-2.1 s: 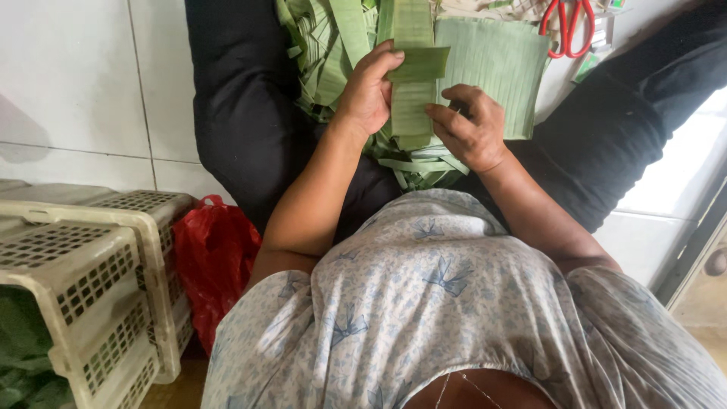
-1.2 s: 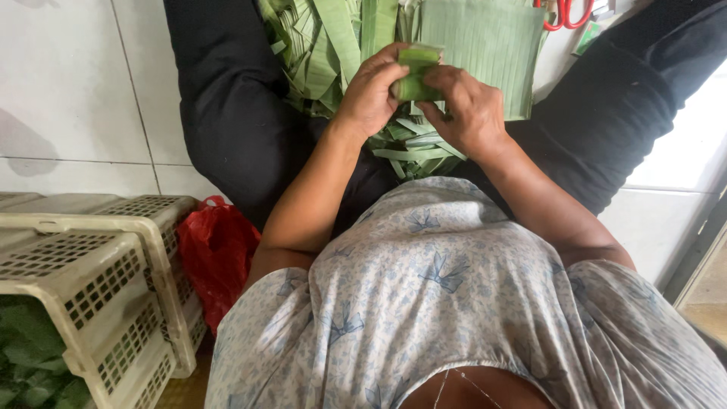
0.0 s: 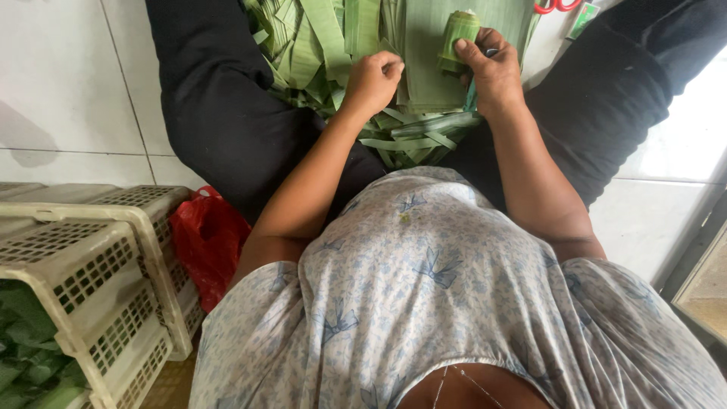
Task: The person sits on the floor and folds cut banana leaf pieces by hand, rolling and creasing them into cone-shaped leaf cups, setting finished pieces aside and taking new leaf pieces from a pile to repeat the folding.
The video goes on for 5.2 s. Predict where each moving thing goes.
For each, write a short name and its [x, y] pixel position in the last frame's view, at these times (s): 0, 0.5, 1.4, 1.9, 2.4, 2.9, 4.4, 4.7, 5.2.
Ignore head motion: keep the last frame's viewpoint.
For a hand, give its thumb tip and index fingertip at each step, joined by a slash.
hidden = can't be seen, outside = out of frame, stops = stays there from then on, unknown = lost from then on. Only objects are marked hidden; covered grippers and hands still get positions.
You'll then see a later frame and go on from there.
small bundle of banana leaf strips: [459, 41] [456, 41] [466, 40] [502, 36] hidden hidden hidden hidden hidden
wide banana leaf sheet: [437, 57] [437, 61] [413, 87] [434, 76] [421, 119] [410, 114] [417, 169] [415, 185] [417, 187]
small teal stapler: [475, 82] [474, 81] [479, 89] [462, 94] [441, 99] [448, 123] [457, 149] hidden hidden
left hand: [412, 53]/[407, 48] [412, 30]/[403, 37] [359, 57]/[360, 19] [357, 62]/[365, 48] [402, 107]/[396, 74] [405, 113]/[405, 97] [418, 105]/[416, 101] [415, 127]/[425, 119] [421, 136]/[413, 109]
right hand: [461, 40]/[462, 37] [464, 39]/[460, 33] [475, 39]/[478, 33] [504, 32]/[519, 28] [411, 100]/[409, 84] [428, 113]/[420, 91] [436, 98]/[438, 101] [441, 120]/[437, 110] [436, 135]/[432, 124]

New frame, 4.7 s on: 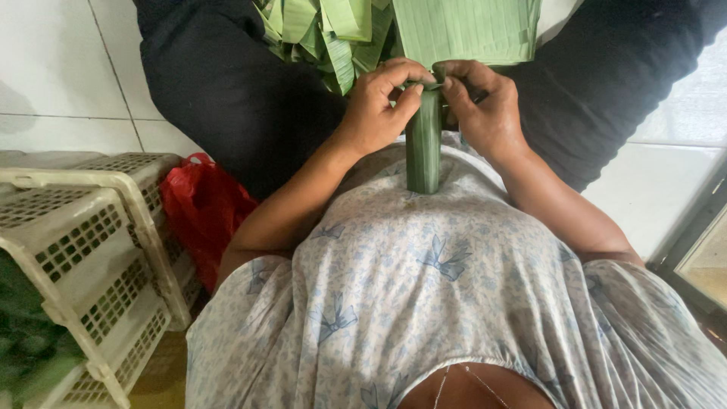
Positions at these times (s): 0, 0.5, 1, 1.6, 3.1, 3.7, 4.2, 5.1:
wide banana leaf sheet: [424, 136] [428, 134] [424, 138] [407, 119] [401, 107] [417, 86] [420, 126] [421, 136]
small teal stapler: hidden hidden hidden [445, 130] [468, 70] [469, 124] [463, 89] [460, 123]
left hand: [418, 90]/[429, 81] [426, 98]/[417, 67] [425, 95]/[421, 92] [406, 60]/[417, 77] [408, 69]/[422, 65] [425, 100]/[405, 39] [419, 94]/[423, 79] [420, 127]/[409, 103]
right hand: [446, 81]/[442, 71] [441, 97]/[436, 86] [435, 94]/[439, 78] [437, 94]/[431, 84] [442, 70]/[448, 40] [442, 113]/[447, 109] [438, 91]/[446, 82] [433, 116]/[431, 110]

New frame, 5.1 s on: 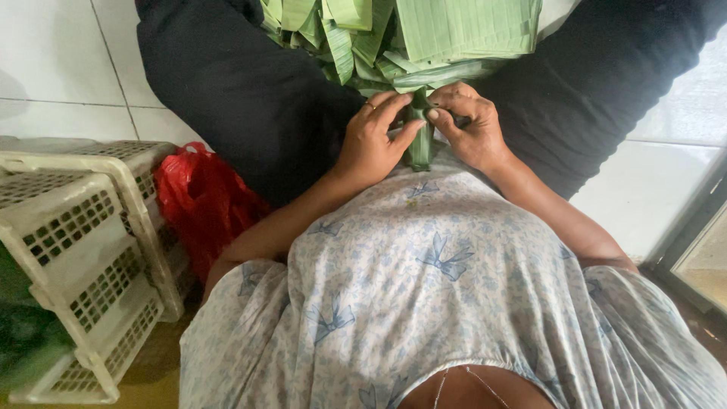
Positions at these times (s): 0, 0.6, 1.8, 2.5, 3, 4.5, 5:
wide banana leaf sheet: [420, 132] [420, 113] [397, 127] [188, 98] hidden hidden hidden
small teal stapler: [460, 119] [468, 87] [419, 112] [439, 90] hidden hidden hidden
left hand: [419, 122]/[408, 97] [413, 80]/[420, 81] [408, 100]/[406, 99] [221, 113]/[175, 94] [74, 110]/[19, 95] unknown
right hand: [432, 112]/[431, 105] [443, 77]/[444, 84] [406, 128]/[426, 108] [425, 96]/[432, 58] [383, 56]/[370, 25] [360, 37]/[362, 26] outside

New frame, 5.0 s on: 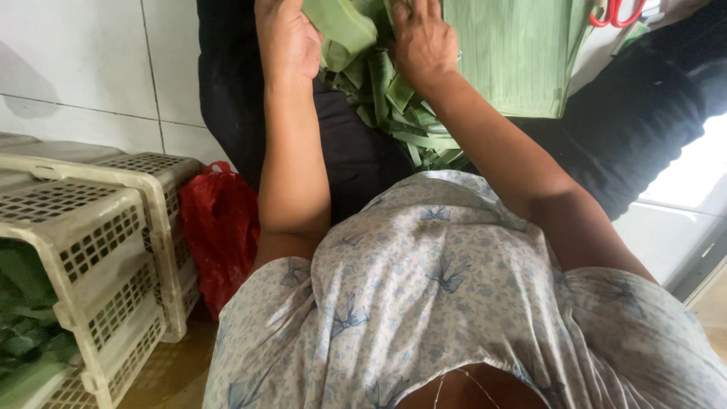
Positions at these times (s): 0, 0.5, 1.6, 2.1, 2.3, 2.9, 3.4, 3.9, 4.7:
small teal stapler: hidden hidden [469, 37] [476, 43] [479, 45] [488, 52] [491, 58] [493, 64] [487, 87]
small bundle of banana leaf strips: hidden [337, 22] [422, 44] [405, 45] [410, 49] [431, 53] [435, 58] [452, 50] [443, 68]
right hand: [390, 36]/outside [360, 17]/outside [442, 24]/[445, 30] unknown

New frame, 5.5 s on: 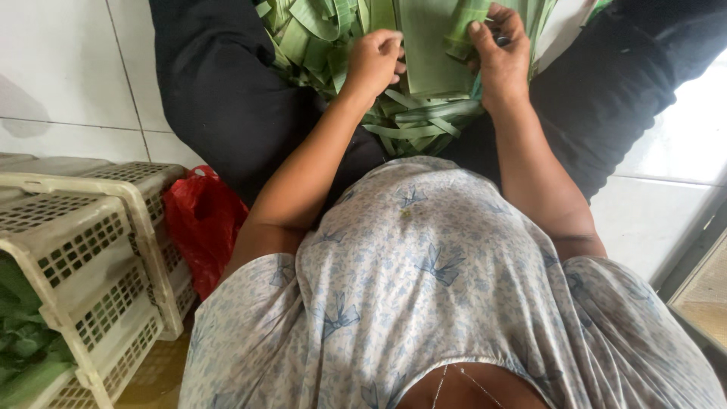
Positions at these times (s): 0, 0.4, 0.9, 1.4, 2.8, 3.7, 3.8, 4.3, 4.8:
small teal stapler: [482, 70] [474, 67] [464, 63] [464, 92] [458, 134] [470, 125] [471, 124] [478, 119] [455, 154]
small bundle of banana leaf strips: [467, 28] [436, 46] hidden hidden hidden hidden hidden hidden hidden
wide banana leaf sheet: [437, 45] [426, 54] [443, 72] [416, 86] [419, 157] [425, 173] [423, 173] [421, 183] [404, 159]
left hand: [408, 28]/[412, 22] [405, 14]/[401, 23] [421, 74]/[412, 39] [414, 91]/[415, 72] [423, 90]/[423, 75] [422, 106]/[431, 99] [421, 104]/[430, 102] [439, 118]/[427, 117] [415, 85]/[426, 99]
right hand: [473, 22]/[483, 9] [443, 46]/[453, 27] [428, 68]/[428, 44] [447, 74]/[440, 58] [438, 89]/[439, 83] [450, 114]/[451, 102] [451, 118]/[450, 108] [451, 112]/[459, 103] [448, 117]/[445, 110]

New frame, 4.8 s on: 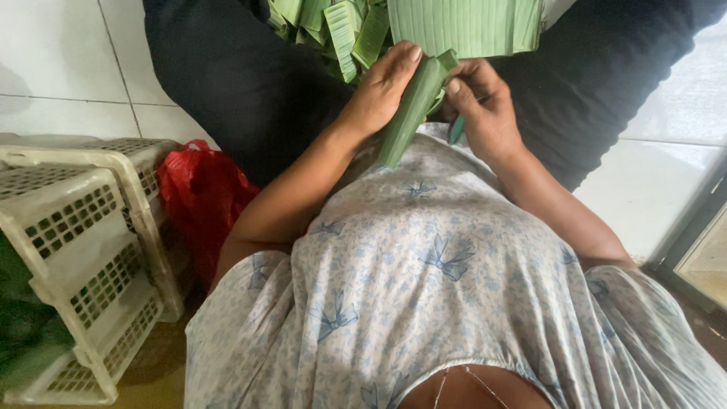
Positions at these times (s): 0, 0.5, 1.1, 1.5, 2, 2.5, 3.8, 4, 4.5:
small teal stapler: [458, 125] [439, 113] [425, 122] [463, 91] [470, 116] [472, 91] [465, 105] [444, 136] [424, 118]
wide banana leaf sheet: [413, 109] [387, 139] [382, 144] [397, 122] [416, 87] [421, 132] [423, 132] [409, 122] [395, 131]
left hand: [416, 51]/[428, 67] [416, 91]/[410, 92] [413, 101]/[412, 101] [399, 81]/[419, 76] [427, 95]/[408, 38] [418, 93]/[426, 81] [417, 98]/[422, 96] [407, 86]/[415, 93] [409, 102]/[403, 100]
right hand: [451, 86]/[446, 80] [416, 134]/[429, 86] [409, 134]/[424, 109] [438, 91]/[443, 63] [444, 106]/[450, 93] [442, 87]/[443, 82] [436, 97]/[441, 95] [433, 105]/[429, 93] [407, 136]/[415, 91]

